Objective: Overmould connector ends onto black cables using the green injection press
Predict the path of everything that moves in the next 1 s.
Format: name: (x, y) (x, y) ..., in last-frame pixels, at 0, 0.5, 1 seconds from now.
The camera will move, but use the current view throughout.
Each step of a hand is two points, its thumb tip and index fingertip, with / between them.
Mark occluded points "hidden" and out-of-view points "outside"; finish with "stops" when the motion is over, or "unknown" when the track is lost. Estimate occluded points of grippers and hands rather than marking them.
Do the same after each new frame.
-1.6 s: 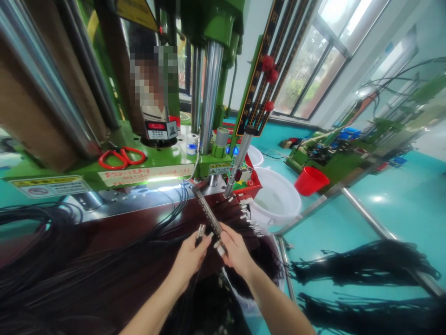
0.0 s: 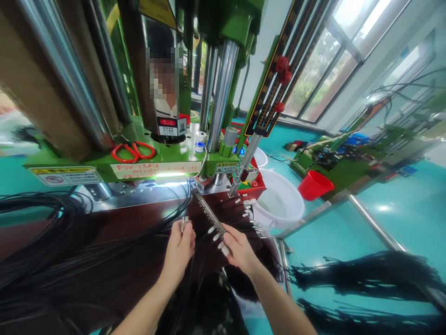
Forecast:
metal connector holder bar: (210, 214) (206, 218) (203, 222)
left hand: (195, 224)/(196, 228) (206, 227)/(198, 243) (204, 227)/(195, 245)
right hand: (224, 232)/(217, 224) (223, 236)/(215, 228) (220, 241)/(213, 229)

